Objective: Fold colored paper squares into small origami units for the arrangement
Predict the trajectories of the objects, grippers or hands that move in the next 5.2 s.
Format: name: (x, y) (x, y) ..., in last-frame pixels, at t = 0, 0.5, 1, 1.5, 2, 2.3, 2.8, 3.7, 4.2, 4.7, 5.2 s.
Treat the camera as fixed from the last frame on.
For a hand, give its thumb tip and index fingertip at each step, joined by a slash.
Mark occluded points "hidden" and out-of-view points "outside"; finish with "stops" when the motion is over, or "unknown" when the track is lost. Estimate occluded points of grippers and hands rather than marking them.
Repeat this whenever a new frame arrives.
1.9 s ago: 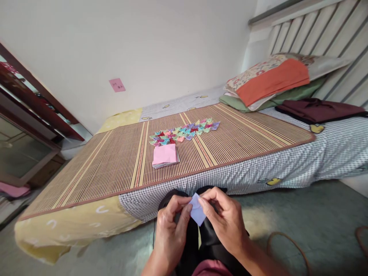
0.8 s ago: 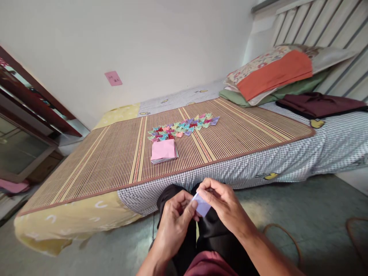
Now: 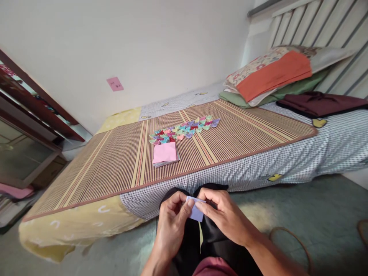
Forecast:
lavender origami paper: (196, 209) (200, 208) (203, 211) (202, 197) (198, 191) (201, 191) (200, 196) (196, 193) (192, 193) (193, 196) (195, 197)
left hand: (195, 198)/(190, 212) (196, 196)/(196, 214) (200, 199)/(201, 214) (194, 193)/(196, 206) (203, 199)/(200, 206) (203, 199)/(201, 207) (195, 195)/(194, 201) (194, 200)/(197, 198) (188, 200)/(190, 189) (193, 199)/(191, 190) (192, 199)/(192, 191)
right hand: (194, 200)/(206, 214) (203, 196)/(209, 210) (203, 197)/(206, 206) (194, 202)/(199, 209) (205, 190)/(207, 202) (200, 196)/(205, 202) (202, 195)/(203, 202) (202, 197)/(200, 201) (201, 198)/(201, 209) stops

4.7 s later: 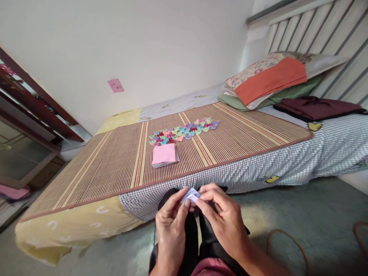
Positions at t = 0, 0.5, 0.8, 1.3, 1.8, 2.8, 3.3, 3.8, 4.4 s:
lavender origami paper: (191, 195) (193, 196) (194, 198) (194, 201) (194, 204) (190, 203) (192, 203) (197, 197) (197, 203)
left hand: (192, 199)/(189, 189) (191, 199)/(190, 191) (192, 200)/(191, 192) (192, 199)/(191, 197) (192, 198)/(192, 202) (191, 198)/(192, 214) (193, 196)/(192, 215) (199, 200)/(202, 213) (198, 200)/(198, 215)
right hand: (199, 197)/(198, 208) (198, 198)/(198, 209) (198, 198)/(202, 207) (197, 196)/(199, 201) (197, 196)/(194, 205) (194, 197)/(201, 212) (192, 200)/(194, 210) (201, 192)/(201, 201) (197, 197)/(200, 208)

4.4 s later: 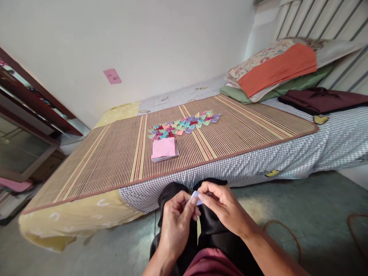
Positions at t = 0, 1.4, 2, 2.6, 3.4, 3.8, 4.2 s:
left hand: (198, 195)/(198, 210) (193, 191)/(192, 200) (189, 189)/(187, 196) (197, 190)/(204, 198) (197, 194)/(193, 186) (201, 197)/(197, 188) (202, 203)/(192, 179)
right hand: (197, 193)/(200, 203) (196, 194)/(199, 207) (192, 197)/(195, 198) (205, 192)/(193, 195) (199, 189)/(200, 199) (201, 191)/(192, 193) (198, 192)/(195, 199)

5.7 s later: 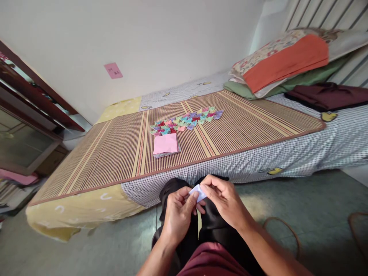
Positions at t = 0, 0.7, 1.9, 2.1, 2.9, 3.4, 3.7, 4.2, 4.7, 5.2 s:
lavender origami paper: (198, 193) (199, 194) (194, 188) (194, 189) (194, 191) (194, 190) (194, 190) (192, 189) (189, 187) (189, 185)
left hand: (202, 190)/(203, 204) (202, 190)/(196, 195) (195, 193)/(195, 184) (193, 189)/(194, 185) (193, 188)/(194, 186) (194, 189)/(193, 186) (193, 189)/(192, 187) (193, 188)/(188, 185) (191, 186)/(184, 183) (193, 187)/(190, 187)
right hand: (201, 184)/(204, 196) (200, 185)/(203, 197) (202, 189)/(197, 192) (202, 188)/(197, 194) (198, 188)/(199, 195) (197, 189)/(202, 195) (197, 189)/(201, 196) (195, 188)/(198, 194) (192, 187)/(196, 192) (197, 183)/(196, 184)

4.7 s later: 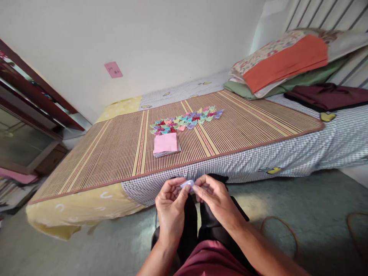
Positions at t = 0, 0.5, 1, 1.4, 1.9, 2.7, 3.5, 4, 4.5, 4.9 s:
left hand: (191, 184)/(184, 181) (192, 185)/(190, 186) (193, 186)/(192, 187) (193, 187)/(193, 191) (195, 187)/(192, 191) (196, 187)/(190, 193) (198, 187)/(195, 192) (195, 186)/(193, 194) (188, 182)/(184, 187) (193, 185)/(190, 189)
right hand: (192, 185)/(196, 190) (197, 181)/(196, 182) (193, 182)/(196, 189) (194, 183)/(197, 191) (194, 184)/(198, 193) (194, 185)/(198, 191) (195, 183)/(195, 191) (194, 183)/(198, 194) (190, 193)/(194, 195) (194, 188)/(197, 192)

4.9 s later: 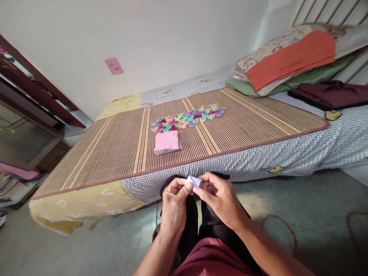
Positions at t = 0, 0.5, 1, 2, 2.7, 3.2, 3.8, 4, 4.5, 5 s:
left hand: (195, 182)/(191, 187) (197, 186)/(196, 181) (192, 184)/(190, 184) (192, 182)/(186, 184) (191, 182)/(184, 183) (192, 181)/(192, 182) (191, 181)/(192, 188) (193, 182)/(193, 188) (190, 181)/(192, 191) (185, 178)/(192, 187)
right hand: (196, 185)/(199, 190) (204, 184)/(197, 188) (200, 183)/(197, 189) (197, 182)/(201, 190) (193, 181)/(199, 181) (195, 181)/(198, 182) (194, 181)/(199, 190) (195, 181)/(200, 192) (193, 184)/(198, 195) (198, 184)/(200, 195)

